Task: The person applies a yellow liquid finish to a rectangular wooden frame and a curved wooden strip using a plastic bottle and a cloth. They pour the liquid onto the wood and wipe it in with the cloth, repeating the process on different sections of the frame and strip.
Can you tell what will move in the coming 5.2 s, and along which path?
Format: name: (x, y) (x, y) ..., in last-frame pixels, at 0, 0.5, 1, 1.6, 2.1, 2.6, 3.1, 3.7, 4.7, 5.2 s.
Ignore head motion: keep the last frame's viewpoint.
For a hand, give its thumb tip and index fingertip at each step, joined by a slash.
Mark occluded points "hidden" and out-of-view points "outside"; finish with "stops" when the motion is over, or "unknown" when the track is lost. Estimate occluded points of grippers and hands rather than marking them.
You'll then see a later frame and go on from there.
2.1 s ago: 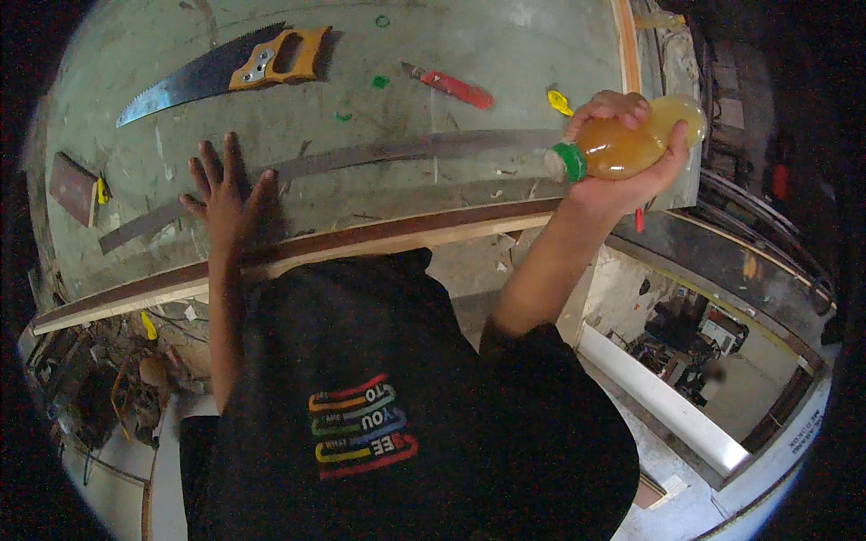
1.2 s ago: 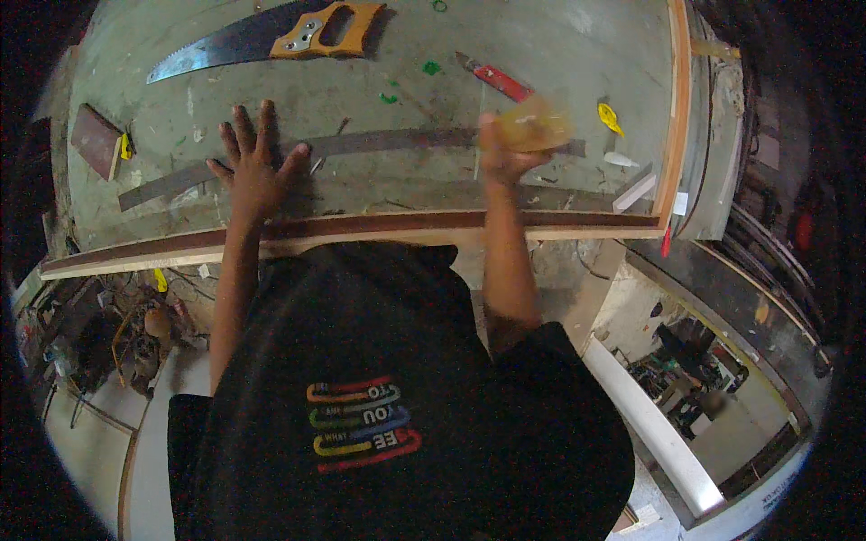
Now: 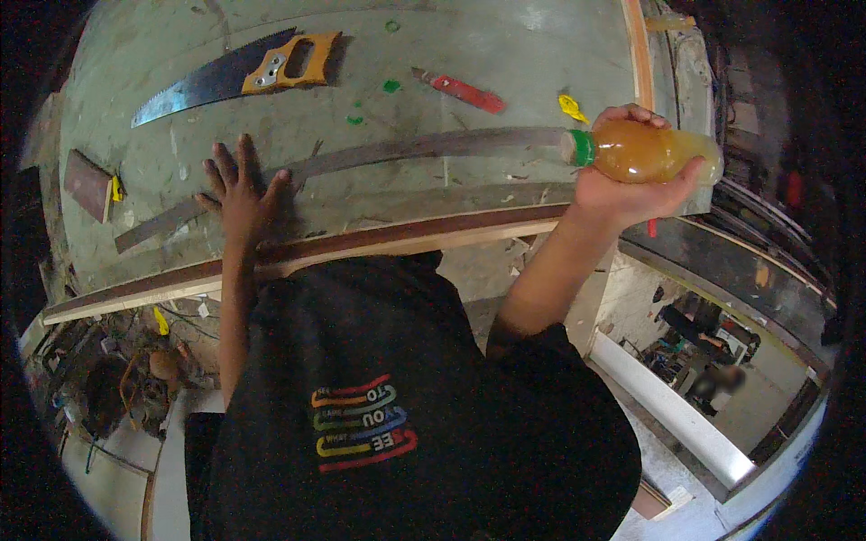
plastic bottle of yellow liquid with green cap: (641, 153) (689, 143) (736, 168) (722, 160) (443, 134) (417, 142) (506, 116) (570, 126) (532, 135) (601, 144)
right hand: (704, 170)/(667, 123) (752, 146)/(729, 99) (801, 227)/(786, 176) (784, 217)/(770, 147) (388, 143)/(444, 105) (399, 135)/(434, 120) (454, 98)/(496, 95) (554, 98)/(592, 106) (514, 116)/(563, 121) (573, 111)/(628, 131)

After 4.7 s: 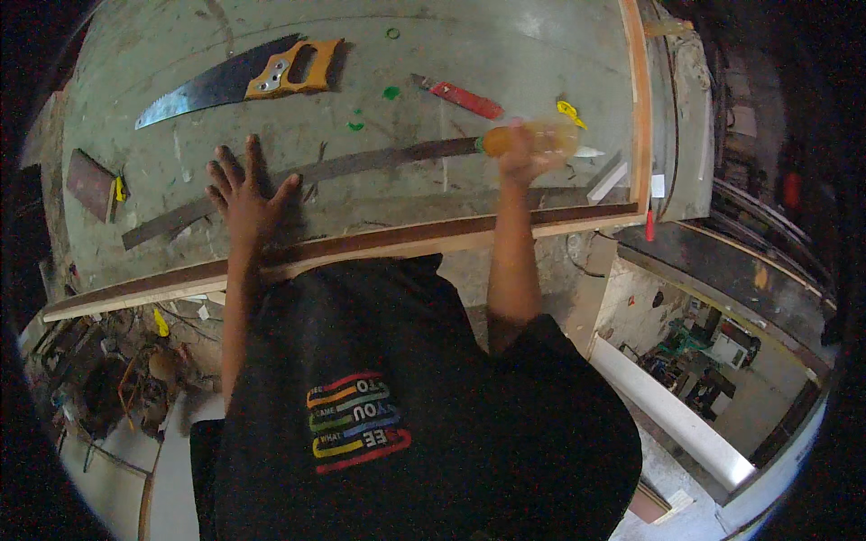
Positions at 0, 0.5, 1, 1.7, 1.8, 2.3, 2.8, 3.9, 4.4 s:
plastic bottle of yellow liquid with green cap: (530, 141) (598, 149) (651, 244) (564, 147) (582, 143) (671, 235) (416, 161) (555, 142) (488, 142)
long thin dark wooden strip: hidden (340, 165) hidden hidden hidden (340, 165) (354, 169) (364, 158) hidden
right hand: (513, 122)/(561, 127) (570, 117)/(625, 136) (638, 239)/(676, 222) (550, 124)/(593, 140) (567, 119)/(609, 133) (677, 235)/(709, 221) (378, 166)/(398, 147) (549, 124)/(584, 130) (461, 129)/(507, 121)

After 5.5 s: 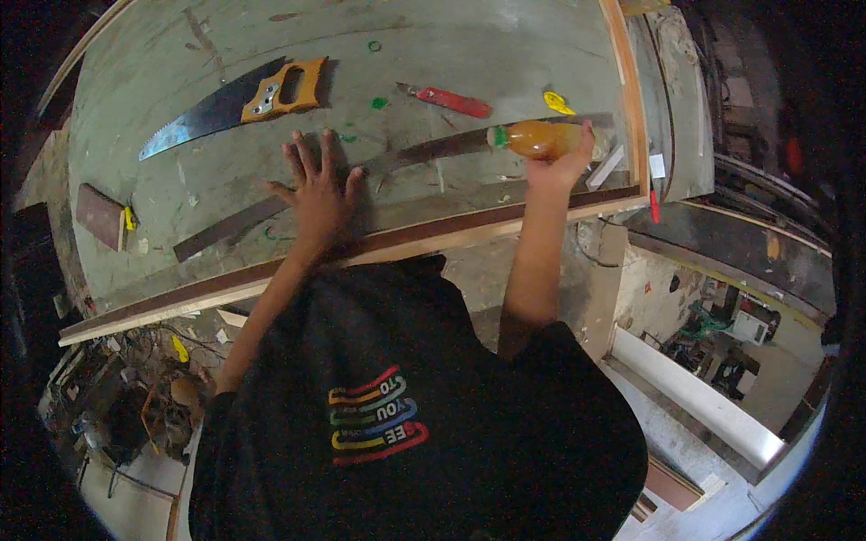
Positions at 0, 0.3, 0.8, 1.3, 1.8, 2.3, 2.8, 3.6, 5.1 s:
plastic bottle of yellow liquid with green cap: (544, 139) (544, 149) (540, 140) (541, 132) (541, 132) (530, 127) (501, 130) (512, 133) (490, 130)
long thin dark wooden strip: (390, 161) (374, 163) (388, 157) (382, 148) (357, 132) (330, 147) (327, 149) (342, 140) (382, 153)
small dark nail: (383, 180) hidden hidden hidden (347, 107) (289, 55) stops
left hand: (358, 171)/(326, 134) (355, 178)/(334, 144) (381, 138)/(385, 119) (367, 133)/(368, 123) (330, 104)/(328, 92) (424, 163)/(412, 132) (423, 167)/(406, 129) (276, 186)/(269, 165) (289, 198)/(304, 164)
right hand: (583, 122)/(566, 120) (585, 131)/(558, 124) (579, 118)/(546, 108) (581, 108)/(549, 98) (576, 111)/(546, 102) (565, 110)/(537, 100) (539, 107)/(502, 101) (552, 113)/(527, 108) (530, 112)/(512, 99)

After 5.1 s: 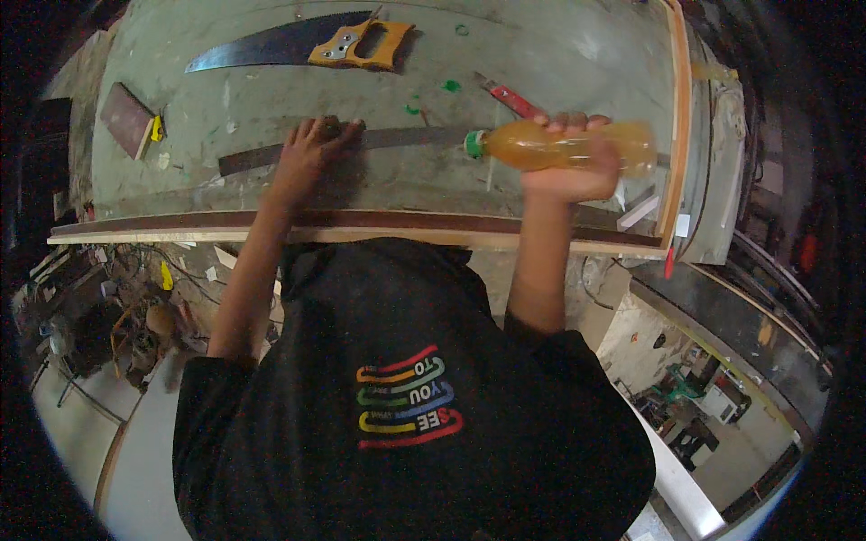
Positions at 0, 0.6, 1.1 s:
plastic bottle of yellow liquid with green cap: (562, 146) (564, 142) (456, 121)
long thin dark wooden strip: (440, 135) (464, 141) (502, 141)
left hand: (332, 152)/(358, 123) (371, 151)/(392, 123) (369, 150)/(391, 124)
right hand: (604, 142)/(590, 125) (520, 138)/(554, 122) (433, 118)/(459, 111)

